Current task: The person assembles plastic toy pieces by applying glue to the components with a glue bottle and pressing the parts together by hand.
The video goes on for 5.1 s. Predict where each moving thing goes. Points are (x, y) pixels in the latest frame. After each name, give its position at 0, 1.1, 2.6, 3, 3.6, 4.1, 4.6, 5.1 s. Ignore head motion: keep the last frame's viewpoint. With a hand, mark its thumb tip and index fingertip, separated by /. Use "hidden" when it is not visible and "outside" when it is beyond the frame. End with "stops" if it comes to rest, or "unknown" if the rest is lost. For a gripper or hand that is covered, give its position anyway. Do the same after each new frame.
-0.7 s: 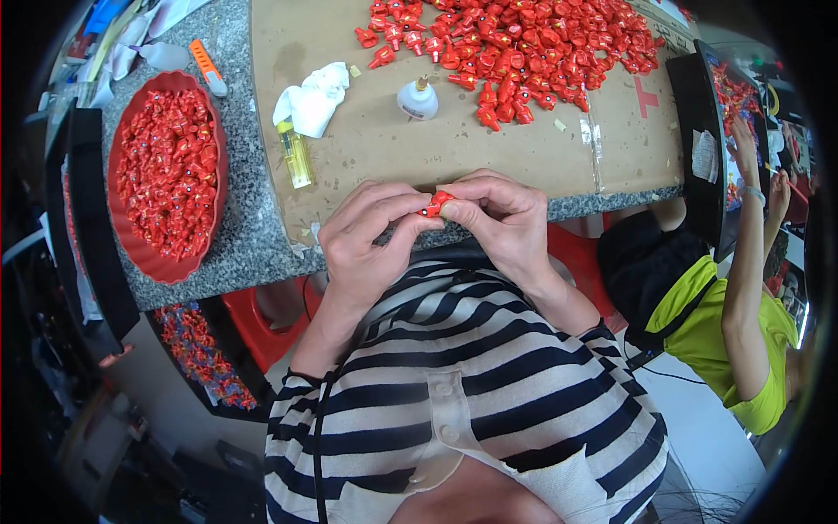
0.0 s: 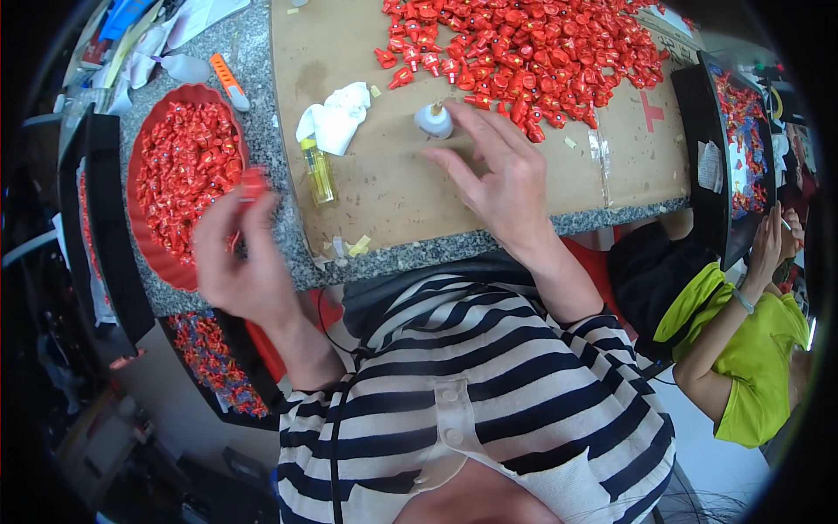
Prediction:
white glue bottle with yellow nozzle: (433, 121) (518, 168) (516, 214) (515, 214) (521, 214) (522, 217) (530, 211) (524, 208)
red cone-shaped toy piece: hidden (479, 205) hidden hidden (431, 196) stops
left hand: (261, 197)/(237, 192) (465, 204)/(475, 181) unknown
right hand: (441, 155)/(454, 114) (500, 183)/(517, 149) (498, 230)/(503, 201) (497, 230)/(502, 201) (501, 229)/(506, 202) (504, 230)/(508, 203) (511, 223)/(513, 199) (505, 219)/(507, 195)

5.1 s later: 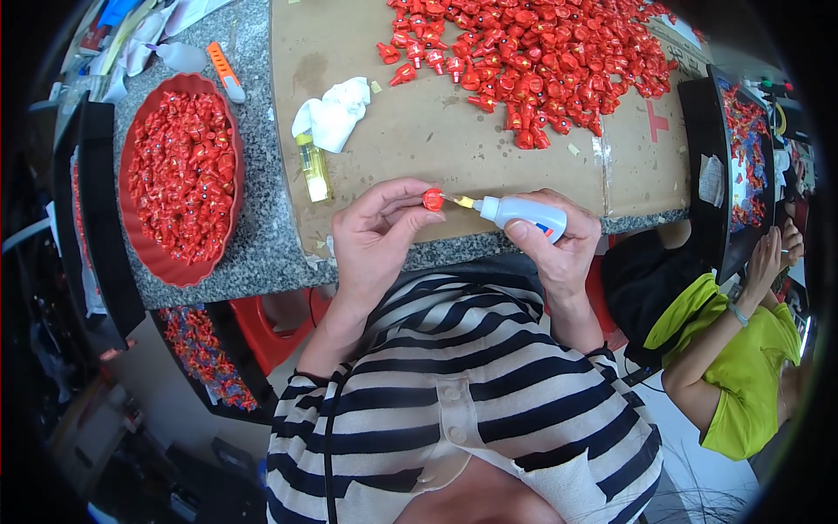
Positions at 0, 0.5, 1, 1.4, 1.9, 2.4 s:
white glue bottle with yellow nozzle: (526, 216) (495, 165) (452, 135) stops
red cone-shaped toy piece: (433, 199) (426, 202) (414, 205) (413, 208) (443, 217) (453, 233)
small red plastic toy part: hidden hidden hidden hidden (491, 206) (466, 232)
left hand: (432, 210)/(426, 184) (426, 215)/(420, 191) (412, 216)/(405, 192) (412, 219)/(406, 195) (435, 227)/(435, 201) (451, 241)/(453, 216)
right hand: (506, 226)/(509, 201) (482, 181)/(490, 145) (502, 104)/(506, 63) outside (512, 205)/(502, 188) (485, 238)/(468, 220)

